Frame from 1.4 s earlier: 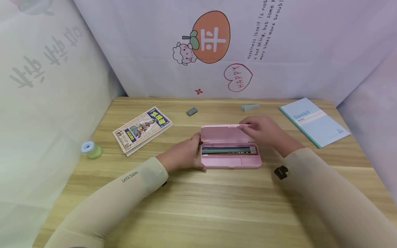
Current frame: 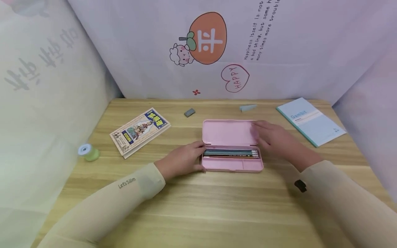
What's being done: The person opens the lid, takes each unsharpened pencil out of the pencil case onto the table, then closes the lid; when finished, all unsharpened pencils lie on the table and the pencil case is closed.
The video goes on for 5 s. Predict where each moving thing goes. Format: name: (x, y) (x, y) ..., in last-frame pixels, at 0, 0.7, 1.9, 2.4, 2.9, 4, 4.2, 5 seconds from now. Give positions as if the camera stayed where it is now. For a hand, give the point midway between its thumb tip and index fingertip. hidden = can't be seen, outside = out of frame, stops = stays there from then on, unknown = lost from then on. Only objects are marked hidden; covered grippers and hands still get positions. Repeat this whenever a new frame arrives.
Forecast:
teal pencil: hidden hidden hidden hidden (232, 157) (258, 145) (279, 143) (296, 149)
right hand: (256, 131) (259, 140) (259, 158) (254, 158) (252, 160) (277, 152) (295, 151) (311, 160)

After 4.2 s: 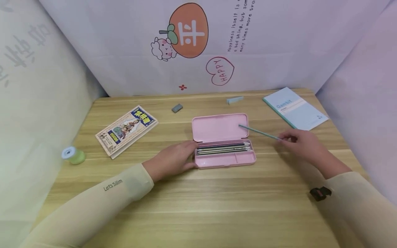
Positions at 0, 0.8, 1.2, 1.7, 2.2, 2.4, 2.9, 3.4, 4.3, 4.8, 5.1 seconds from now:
teal pencil: (265, 134) (282, 139) stops
dark green pencil: hidden hidden hidden hidden hidden hidden (220, 148) (226, 143) (292, 134) (283, 137) (283, 138)
right hand: (281, 141) (297, 148) (286, 143) (239, 152) (236, 155) (237, 155) (237, 153) (240, 147) (301, 139) (292, 139) (292, 139)

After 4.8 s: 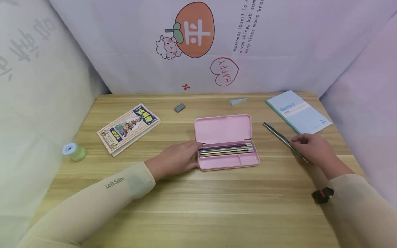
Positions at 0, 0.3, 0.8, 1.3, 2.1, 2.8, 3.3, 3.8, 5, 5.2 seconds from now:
dark blue pencil: hidden hidden hidden hidden hidden (224, 153) (224, 153) (261, 131) (290, 140) (290, 140)
right hand: (296, 142) (295, 143) (257, 145) (239, 148) (239, 153) (240, 155) (241, 155) (277, 138) (301, 144) (301, 141)

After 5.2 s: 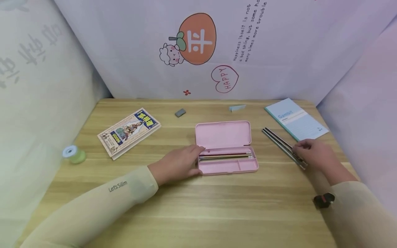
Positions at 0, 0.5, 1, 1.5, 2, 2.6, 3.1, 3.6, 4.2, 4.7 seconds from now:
yellow pencil: hidden hidden hidden hidden (223, 158) (224, 159) (242, 148) (295, 142) (293, 145) (291, 146)
right hand: (298, 147) (246, 150) (231, 156) (231, 159) (232, 161) (232, 161) (251, 152) (300, 142) (296, 144) (252, 150)

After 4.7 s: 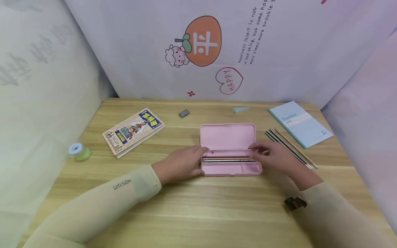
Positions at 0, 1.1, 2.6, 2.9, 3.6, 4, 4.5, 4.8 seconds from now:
red pencil: hidden (225, 159) (250, 145) (265, 145) (298, 146) stops
right hand: (255, 152) (235, 161) (260, 150) unknown

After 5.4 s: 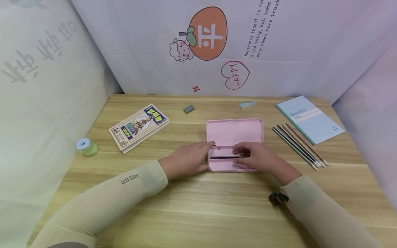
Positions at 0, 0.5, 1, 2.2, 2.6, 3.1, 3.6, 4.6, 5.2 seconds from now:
black and silver pencil: (234, 157) (235, 157) (235, 157) hidden (290, 146) (288, 150) stops

